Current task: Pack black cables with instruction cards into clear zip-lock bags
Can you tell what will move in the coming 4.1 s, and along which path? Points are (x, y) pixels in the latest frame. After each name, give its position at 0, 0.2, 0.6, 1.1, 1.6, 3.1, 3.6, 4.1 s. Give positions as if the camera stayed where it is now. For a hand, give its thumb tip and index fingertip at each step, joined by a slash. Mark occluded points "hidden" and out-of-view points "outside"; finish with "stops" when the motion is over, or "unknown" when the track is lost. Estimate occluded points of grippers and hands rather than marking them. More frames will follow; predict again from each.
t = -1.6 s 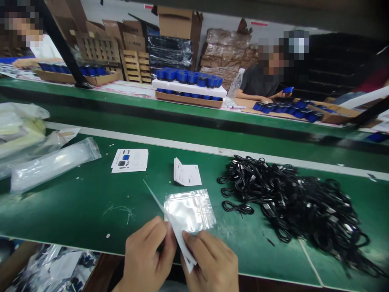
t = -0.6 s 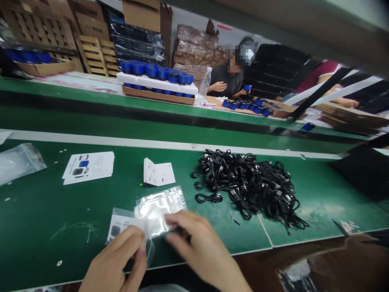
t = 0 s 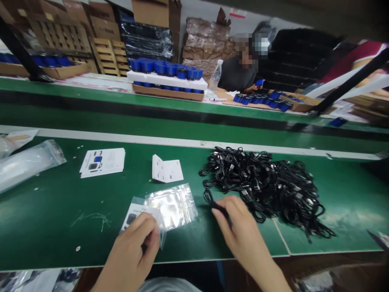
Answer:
clear zip-lock bag: (143, 222) (142, 223) (147, 219) (152, 223) (166, 247) (162, 258) (162, 250) (161, 250)
folded white instruction card: (141, 221) (140, 220) (146, 216) (150, 219) (163, 247) (161, 272) (161, 266) (162, 256)
coiled black cable: (217, 207) (169, 258) (168, 247) (162, 234) (165, 246) (156, 251) (160, 252) (157, 250)
left hand: (158, 226)/(155, 243) (154, 229)/(158, 237) (156, 241)/(161, 243) (154, 248)/(163, 255) (168, 259)/(168, 260) (150, 226)/(152, 235) (156, 235)/(166, 241) (157, 230)/(157, 240)
right hand: (214, 211)/(210, 209) (179, 260)/(168, 256) (172, 243)/(164, 254) (171, 249)/(169, 239) (173, 240)/(170, 245) (164, 236)/(162, 242) (163, 238)/(161, 247) (174, 226)/(173, 236)

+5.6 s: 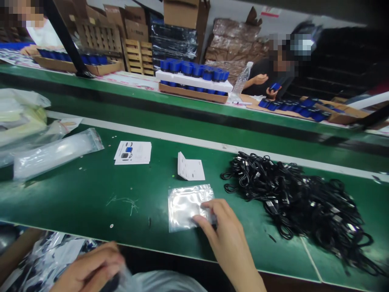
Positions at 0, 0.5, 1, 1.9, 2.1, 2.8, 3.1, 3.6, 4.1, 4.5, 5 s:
clear zip-lock bag: (191, 208) (193, 207) (185, 220) (176, 215) (176, 215) (173, 214) (172, 215) (175, 216) (173, 210) (171, 211) (168, 210)
right hand: (194, 218)/(199, 210) (213, 203)/(214, 208) (211, 210)/(218, 201) (200, 214)/(196, 205) (209, 209)/(205, 202) (195, 222)/(190, 202) (191, 222)/(196, 215) (182, 231)/(182, 210) (191, 225)/(182, 221) (194, 215)/(192, 228) (176, 169)/(188, 156)

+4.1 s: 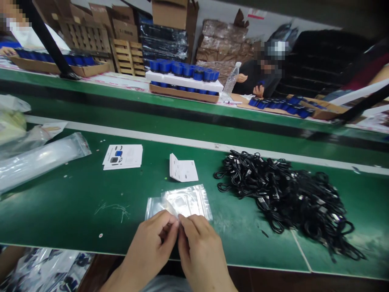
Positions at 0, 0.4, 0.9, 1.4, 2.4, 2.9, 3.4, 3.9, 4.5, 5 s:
clear zip-lock bag: (165, 213) (164, 215) (160, 214) (159, 215) (159, 215) (153, 192) (149, 194) (160, 199) (161, 209) (162, 210)
folded white instruction card: hidden (183, 170) (178, 166) (179, 170) (182, 169) (170, 223) (165, 233) (178, 246) (185, 242) (183, 233)
left hand: (177, 220)/(175, 236) (170, 223)/(166, 237) (168, 221)/(164, 237) (167, 223)/(165, 238) (170, 220)/(164, 237) (151, 198)/(153, 209) (146, 201)/(149, 211) (158, 214)/(159, 226) (170, 225)/(175, 235) (168, 225)/(173, 237)
right hand: (184, 228)/(175, 224) (188, 218)/(186, 231) (168, 172)/(180, 157) (175, 169)/(180, 161) (178, 172)/(180, 172) (183, 230)/(175, 233) (160, 243)/(162, 235) (185, 247)/(175, 241) (192, 245)/(186, 254) (190, 235)/(183, 245)

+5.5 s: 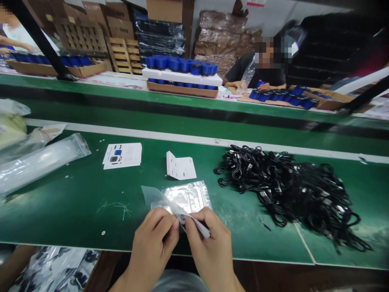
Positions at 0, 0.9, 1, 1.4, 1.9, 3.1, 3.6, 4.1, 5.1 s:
clear zip-lock bag: (159, 203) (154, 202) (156, 199) (157, 201) (165, 203) (166, 212) (166, 212) (161, 209) (171, 212)
folded white instruction card: (192, 223) (183, 221) (181, 221) (174, 215) (183, 218) (161, 208) (162, 206) (156, 206) (166, 208)
coiled black cable: hidden hidden hidden hidden hidden (227, 173) (225, 187) (178, 214) (169, 210)
left hand: (174, 221)/(177, 229) (170, 223)/(175, 224) (168, 222)/(174, 223) (169, 223)/(174, 226) (167, 220)/(172, 225) (174, 214)/(175, 224) (176, 212)/(175, 224) (170, 217)/(176, 220) (178, 237)/(187, 241)
right hand: (190, 216)/(188, 226) (184, 219)/(179, 230) (182, 223)/(173, 226) (185, 230)/(169, 210) (183, 223)/(172, 209) (234, 186)/(224, 181) (221, 189)/(218, 193) (186, 214)/(182, 226) (186, 225)/(187, 216)

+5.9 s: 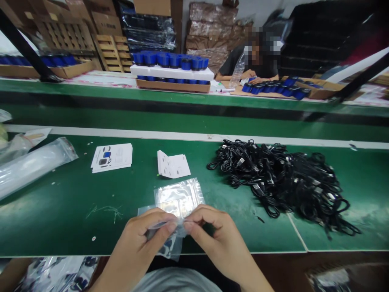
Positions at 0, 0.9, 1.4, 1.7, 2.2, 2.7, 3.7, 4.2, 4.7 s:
clear zip-lock bag: (163, 232) (174, 231) (174, 237) (175, 224) (173, 233) (174, 236) (168, 256) hidden hidden
folded white instruction card: (165, 242) (172, 237) (173, 243) (173, 228) (173, 241) (173, 257) (168, 265) hidden hidden
coiled black cable: (163, 236) (172, 228) (172, 233) (174, 222) (174, 230) (174, 235) (164, 253) hidden hidden
clear zip-lock bag: hidden hidden hidden hidden (157, 222) (157, 222) (157, 222) (157, 222) (161, 244)
left hand: (173, 220)/(177, 227) (157, 212)/(162, 216) (162, 216)/(166, 221) (161, 208)/(164, 217) (168, 223)/(172, 227) (169, 225)/(178, 225) (157, 226)/(162, 236) unknown
right hand: (186, 223)/(186, 234) (190, 214)/(187, 219) (185, 217)/(182, 224) (179, 218)/(177, 215) (171, 233)/(166, 225) (184, 227)/(171, 224) (175, 231)/(166, 243) (178, 212)/(185, 194) (177, 213)/(178, 216)

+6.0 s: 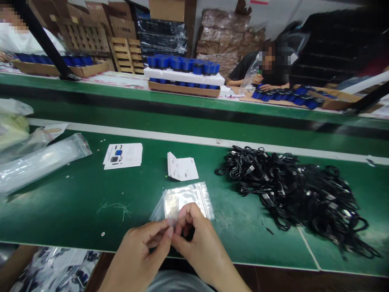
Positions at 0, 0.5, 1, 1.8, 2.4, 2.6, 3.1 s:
clear zip-lock bag: (165, 215) (167, 215) (156, 217) (153, 216) stops
left hand: (175, 229)/(180, 225) (170, 227)/(172, 238) (173, 221)/(165, 241) (159, 222)/(152, 242) (161, 222)/(151, 240) (161, 222)/(152, 241) (161, 220)/(156, 240)
right hand: (172, 234)/(177, 225) (173, 234)/(170, 221) (180, 227)/(170, 230) (178, 184)/(172, 157) (167, 169)/(176, 156) (164, 170)/(177, 155) (173, 168)/(174, 170)

